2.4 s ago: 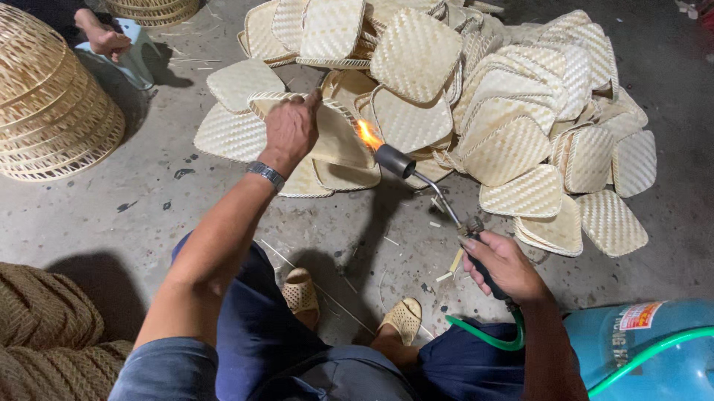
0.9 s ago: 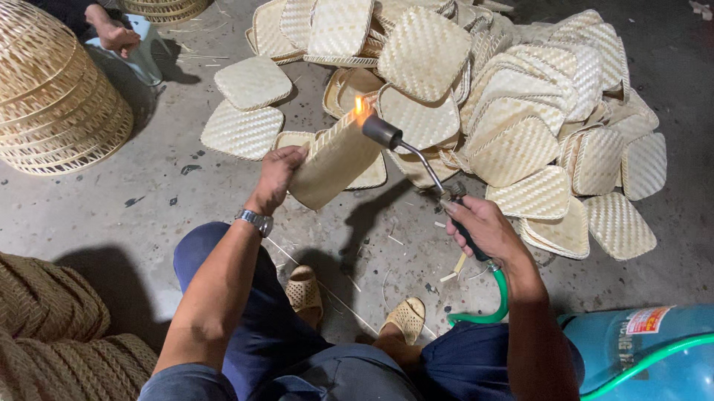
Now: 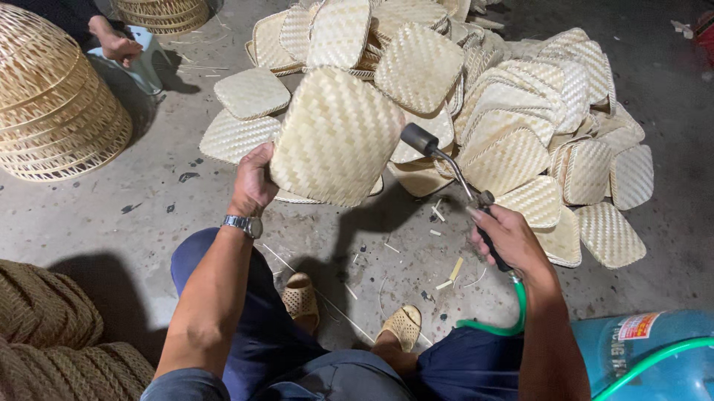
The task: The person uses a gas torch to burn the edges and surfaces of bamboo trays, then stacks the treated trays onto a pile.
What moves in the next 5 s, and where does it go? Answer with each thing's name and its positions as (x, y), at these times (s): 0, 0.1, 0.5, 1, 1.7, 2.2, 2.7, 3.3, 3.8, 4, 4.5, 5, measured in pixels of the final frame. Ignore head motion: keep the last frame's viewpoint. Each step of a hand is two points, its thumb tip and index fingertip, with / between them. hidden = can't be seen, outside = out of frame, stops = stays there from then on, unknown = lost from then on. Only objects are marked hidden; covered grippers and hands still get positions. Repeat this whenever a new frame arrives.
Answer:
gas torch with green hose: (457, 175) (461, 179) (451, 186) (442, 153) (420, 174) (460, 186) (433, 206) (419, 173) (418, 203) (435, 205) (459, 158) (423, 191)
square woven bamboo tray: (335, 137) (334, 132) (335, 122) (344, 149) (365, 135) (331, 103) (341, 106) (364, 144) (327, 123) (331, 119) (357, 153) (350, 151)
left hand: (272, 145)/(283, 144) (267, 142)/(280, 138) (267, 137)/(283, 133) (288, 146)/(298, 147) (301, 141)/(311, 141) (265, 130)/(283, 119) (278, 134)/(291, 124) (324, 163)/(333, 157) (289, 144)/(300, 130) (276, 139)/(290, 126) (307, 151)/(321, 150) (315, 153)/(327, 149)
right hand: (473, 213)/(475, 231) (478, 219)/(479, 236) (466, 231)/(470, 249) (469, 199)/(471, 217) (454, 220)/(455, 235) (482, 228)/(484, 247) (460, 241)/(463, 259) (443, 212)/(448, 228) (444, 246)/(453, 264) (463, 245)/(468, 263) (477, 202)/(478, 219) (449, 228)/(448, 239)

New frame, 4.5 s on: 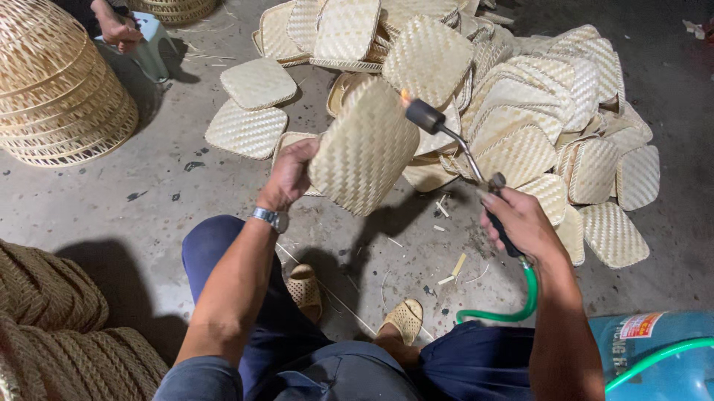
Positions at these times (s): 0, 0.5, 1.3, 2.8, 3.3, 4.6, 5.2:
gas torch with green hose: (469, 154) (430, 186) (451, 206) (448, 142) (428, 119) (494, 162) (495, 162)
square woven bamboo tray: (365, 145) (357, 142) (340, 94) outside outside outside hidden
left hand: (314, 141)/(328, 141) (322, 144)/(333, 141) (284, 117)/(297, 103) (117, 261)/(83, 230) outside (310, 161)/(300, 145) (331, 172)/(314, 176)
right hand: (485, 198)/(485, 215) (456, 224)/(455, 235) (480, 244)/(482, 261) (442, 192)/(439, 203) (404, 198)/(403, 208) (491, 210)/(484, 219) (488, 208)/(483, 209)

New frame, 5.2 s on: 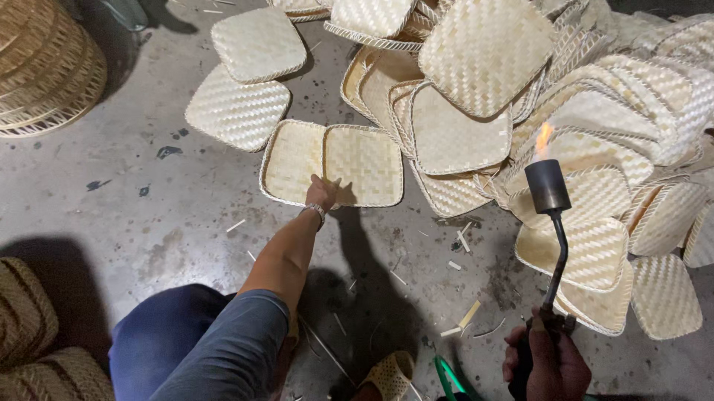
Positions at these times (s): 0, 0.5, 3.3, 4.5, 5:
gas torch with green hose: (561, 256) (545, 254) (566, 234) (614, 270) (608, 261)
square woven bamboo tray: (293, 163) (277, 159) (351, 250) stops
square woven bamboo tray: (363, 166) (324, 161) (355, 232) stops
square woven bamboo tray: (236, 109) (236, 109) (346, 167) (400, 234) (400, 234)
left hand: (340, 179)/(320, 180) (285, 175)/(276, 170) (312, 212)/(309, 198) (317, 149)/(311, 140) (276, 104)/(284, 115)
right hand: (538, 326)/(529, 314) (527, 322)/(524, 309) (546, 290)/(539, 280) (559, 309)/(553, 300) unknown

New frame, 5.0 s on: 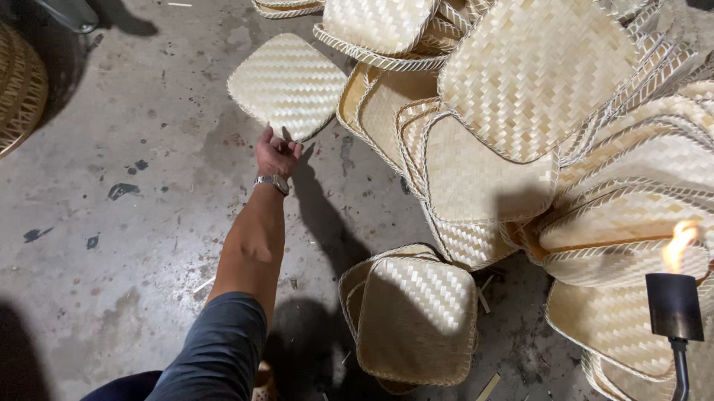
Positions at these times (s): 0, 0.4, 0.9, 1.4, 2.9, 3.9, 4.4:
square woven bamboo tray: (287, 87) (289, 72) (335, 222) (446, 362) outside stops
square woven bamboo tray: (538, 72) (538, 72) (538, 72) (538, 72) (514, 278) (431, 330) (431, 330)
square woven bamboo tray: (489, 173) (489, 173) (489, 173) (489, 173) (489, 173) (481, 196) (516, 191)
left hand: (267, 127)/(277, 140) (284, 102)/(281, 106) (362, 286)/(362, 281) (404, 395)/(424, 374) (448, 353)/(470, 352) (425, 193)/(408, 188) (412, 202)/(415, 201)

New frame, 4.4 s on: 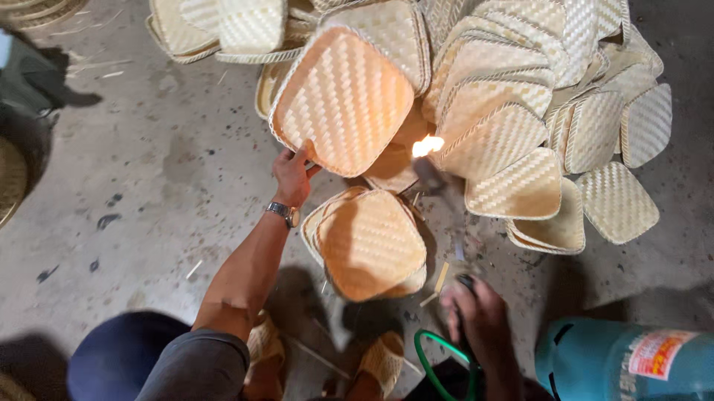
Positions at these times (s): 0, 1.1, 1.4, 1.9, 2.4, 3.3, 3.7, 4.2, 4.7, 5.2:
gas torch with green hose: (452, 228) (395, 295) (412, 285) (432, 280) (430, 280) (420, 269) (425, 274) (377, 289) (408, 284) (414, 226)
square woven bamboo tray: (343, 100) (258, 150) (258, 158) (265, 168) (262, 192) (285, 236) (304, 243) (309, 202) (269, 183) (303, 271)
left hand: (306, 145)/(310, 145) (236, 200)/(243, 195) (227, 198)/(236, 196) (217, 196)/(228, 193) (205, 193)/(217, 192) (232, 198)/(233, 205) (254, 208)/(253, 219) (261, 211)/(270, 213) (231, 209)/(242, 201) (250, 211)/(259, 205)
right hand: (461, 285)/(453, 294) (409, 355)/(418, 360) (423, 349)/(431, 353) (442, 344)/(442, 341) (444, 340)/(446, 342) (437, 331)/(443, 344) (433, 335)/(436, 339) (404, 347)/(410, 355) (422, 346)/(426, 352) (413, 313)/(437, 302)

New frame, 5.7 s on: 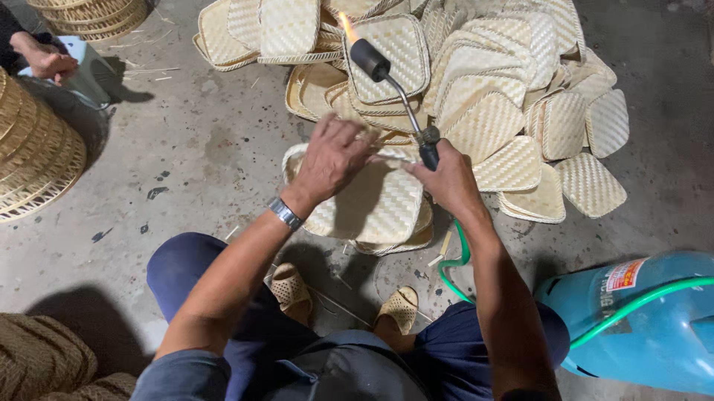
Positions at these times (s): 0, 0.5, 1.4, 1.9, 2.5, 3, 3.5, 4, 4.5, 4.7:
gas torch with green hose: (408, 109) (475, 107) (391, 185) (419, 165) (437, 160) (439, 159) (423, 126) (466, 113) (393, 176) (381, 194)
square woven bamboo tray: (355, 195) (388, 161) (289, 89) (298, 95) (310, 100) (323, 124) (346, 151) (361, 188) (349, 159) (332, 133)
left hand: (371, 160)/(371, 141) (341, 222)/(341, 214) (283, 157)/(283, 151) (287, 160)/(288, 153) (275, 143)/(281, 137) (278, 140)/(284, 144) (292, 149)/(297, 146) (304, 160)/(311, 158) (298, 153)/(306, 147) (280, 148)/(287, 136)
right hand: (406, 168)/(429, 160) (452, 154)/(466, 158) (415, 225)/(422, 224) (436, 205)/(448, 208) (450, 204)/(461, 214) (450, 198)/(458, 211) (431, 181)/(439, 190) (453, 167)/(459, 174) (410, 215)/(417, 225) (409, 229)/(414, 235)

